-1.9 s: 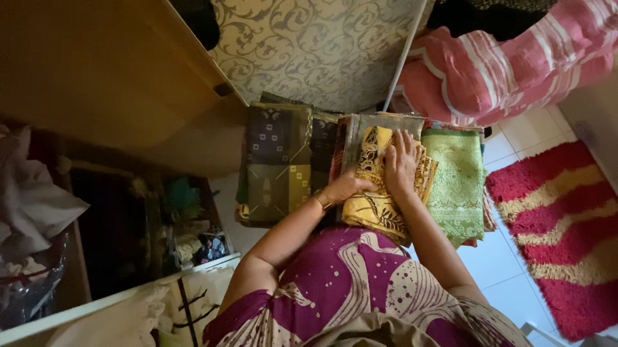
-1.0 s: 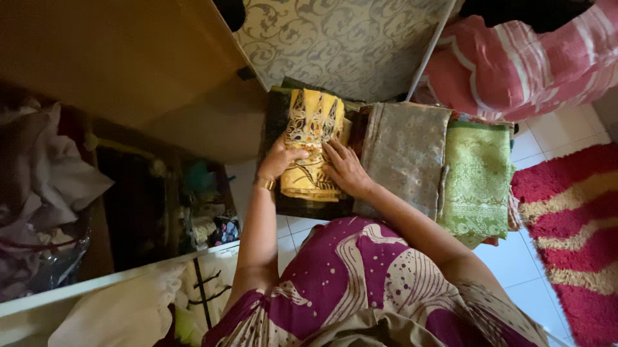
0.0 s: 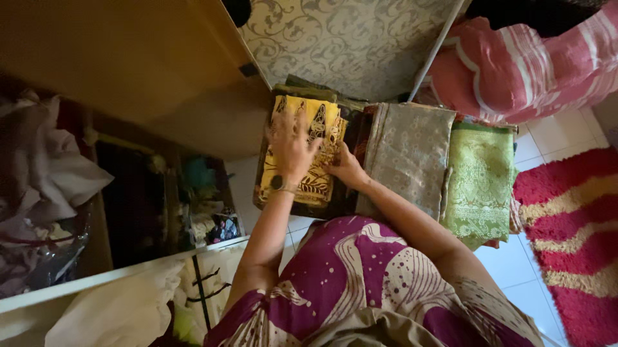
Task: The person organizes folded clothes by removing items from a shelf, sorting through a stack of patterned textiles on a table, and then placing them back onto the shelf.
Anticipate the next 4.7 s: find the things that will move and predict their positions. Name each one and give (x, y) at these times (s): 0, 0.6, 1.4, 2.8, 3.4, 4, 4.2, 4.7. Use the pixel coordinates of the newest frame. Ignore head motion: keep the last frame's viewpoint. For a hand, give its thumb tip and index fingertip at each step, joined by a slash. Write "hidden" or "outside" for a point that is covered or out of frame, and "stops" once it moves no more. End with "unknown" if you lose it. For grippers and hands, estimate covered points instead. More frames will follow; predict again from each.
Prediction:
grey patterned satin cloth: (408, 159) (408, 159) (408, 159) (407, 169) (462, 121) (462, 165) (425, 175) (424, 179)
left hand: (321, 139)/(296, 106) (301, 133)/(289, 113) (361, 155)/(354, 130) (393, 144)/(379, 105) (448, 92)/(475, 83) (398, 155)/(417, 167) (391, 177)/(397, 168) (433, 133)/(429, 127)
right hand: (325, 168)/(336, 139) (327, 171)/(343, 136) (364, 150)/(371, 131) (440, 142)/(442, 136) (405, 175)/(413, 163) (515, 147)/(490, 131) (505, 158)/(479, 144) (461, 174)/(464, 166)

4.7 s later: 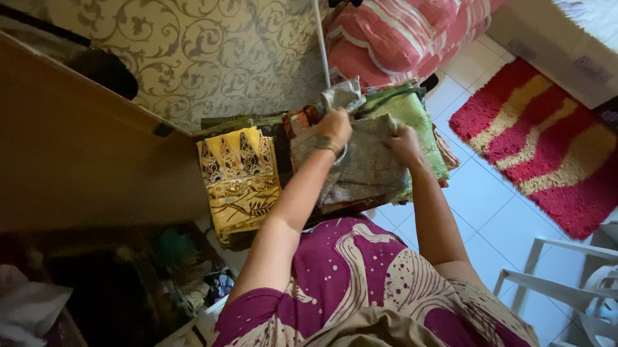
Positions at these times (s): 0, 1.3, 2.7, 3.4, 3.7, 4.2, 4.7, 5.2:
grey patterned satin cloth: (359, 157) (354, 139) (313, 147) (317, 144) (365, 139) (371, 135) (309, 141) (314, 144)
left hand: (346, 115)/(341, 111) (260, 108)/(270, 102) (195, 172)/(203, 157) (218, 151)/(226, 133) (344, 136)/(335, 114) (374, 122)/(380, 113) (212, 137)/(220, 124) (260, 146)/(247, 128)
right hand: (382, 140)/(382, 131) (365, 129)/(379, 111) (357, 137)/(355, 121) (321, 163)/(328, 133) (324, 165)/(329, 137) (337, 157)/(341, 137) (320, 144)/(318, 124) (273, 147)/(260, 133)

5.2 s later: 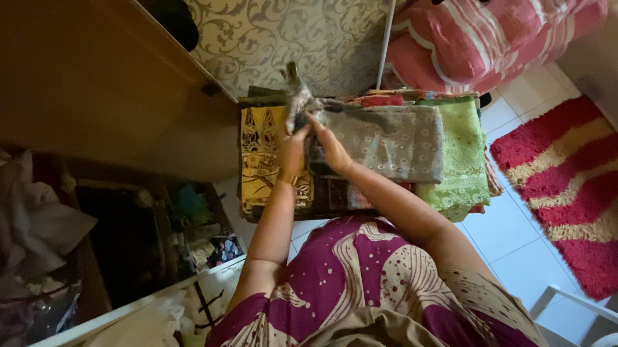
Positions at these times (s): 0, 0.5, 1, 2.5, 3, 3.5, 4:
grey patterned satin cloth: (362, 138) (346, 135) (343, 131) (384, 153) (387, 152) stops
left hand: (307, 127)/(298, 106) (298, 127)/(297, 117) (278, 118)/(268, 102) (308, 144)/(309, 139) (310, 137)/(310, 109) (338, 135)/(320, 94) (339, 143)/(314, 113)
right hand: (319, 130)/(309, 113) (361, 105)/(361, 95) (390, 100)/(409, 84) (392, 120)/(379, 112) (384, 102)/(379, 93) (347, 118)/(339, 104) (342, 110)/(337, 103)

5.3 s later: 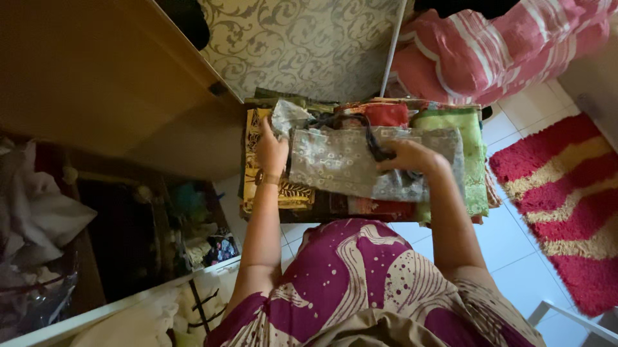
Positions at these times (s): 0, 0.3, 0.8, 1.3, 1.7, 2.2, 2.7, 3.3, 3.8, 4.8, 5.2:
grey patterned satin cloth: (365, 160) (366, 161) (360, 160) (368, 153) (370, 158) (377, 159) (412, 163) (425, 169) (418, 167) (416, 160) (394, 152)
left hand: (283, 136)/(263, 115) (279, 138)/(269, 115) (308, 151)/(293, 157) (317, 138)/(294, 120) (312, 145)/(280, 120) (307, 148)/(295, 138) (372, 134)/(368, 114) (397, 141)/(391, 124) (414, 143)/(405, 121) (404, 153)/(390, 133) (375, 151)/(372, 129)
right hand: (381, 168)/(381, 144) (375, 170)/(380, 138) (420, 156)/(424, 144) (465, 157)/(472, 157) (397, 155)/(415, 132) (354, 181)/(354, 162) (350, 203)/(360, 164) (375, 206)/(382, 199) (451, 174)/(478, 166) (450, 149)/(459, 135) (424, 125)/(431, 112)

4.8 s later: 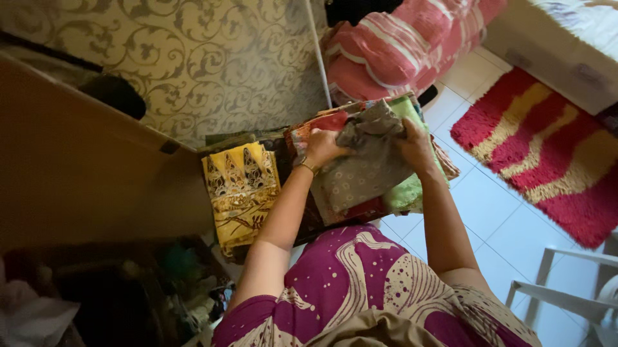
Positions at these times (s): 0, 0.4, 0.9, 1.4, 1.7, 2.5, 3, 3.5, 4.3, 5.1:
grey patterned satin cloth: (367, 157) (340, 157) (243, 189) (244, 187) (234, 187) (241, 188) (248, 189) (238, 188) (242, 186) (252, 187)
left hand: (355, 154)/(339, 139) (325, 161)/(318, 141) (241, 200)/(219, 191) (232, 191)/(213, 193) (217, 195)/(211, 197) (227, 195)/(202, 184) (234, 174)/(222, 174) (219, 170)/(204, 158) (260, 171)/(237, 151) (350, 172)/(341, 145)
right hand: (392, 138)/(395, 124) (359, 125)/(361, 112) (255, 153)/(253, 120) (259, 189)/(263, 172) (250, 194)/(260, 160) (263, 196)/(275, 174) (263, 182)/(278, 152) (252, 183)/(262, 151) (261, 194)/(264, 166) (375, 155)/(383, 142)

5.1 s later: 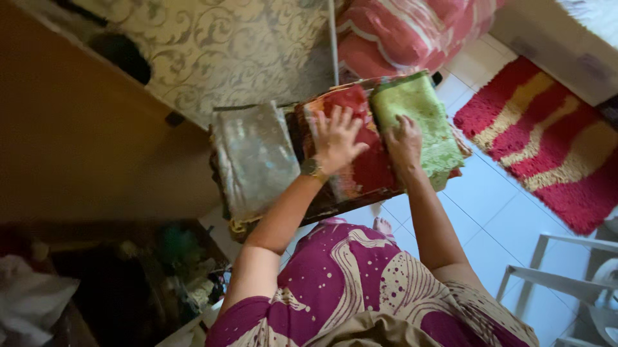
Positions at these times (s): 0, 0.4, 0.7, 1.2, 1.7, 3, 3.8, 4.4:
light green brocade cloth: (423, 130) (411, 131) (411, 130) (390, 130) (381, 139) (359, 137) (352, 145) (353, 145)
left hand: (365, 146)/(356, 117) (403, 151)/(399, 123) (404, 145)/(399, 121) (369, 140)/(359, 124) (398, 183)/(392, 143) (360, 139)/(355, 151) (323, 140)/(328, 131) (382, 144)/(364, 133)
right hand: (388, 130)/(397, 116) (435, 140)/(451, 125) (436, 138)/(455, 128) (396, 163)/(384, 151) (428, 127)/(439, 106) (407, 209)/(394, 208) (422, 146)/(418, 139) (434, 134)/(441, 124)

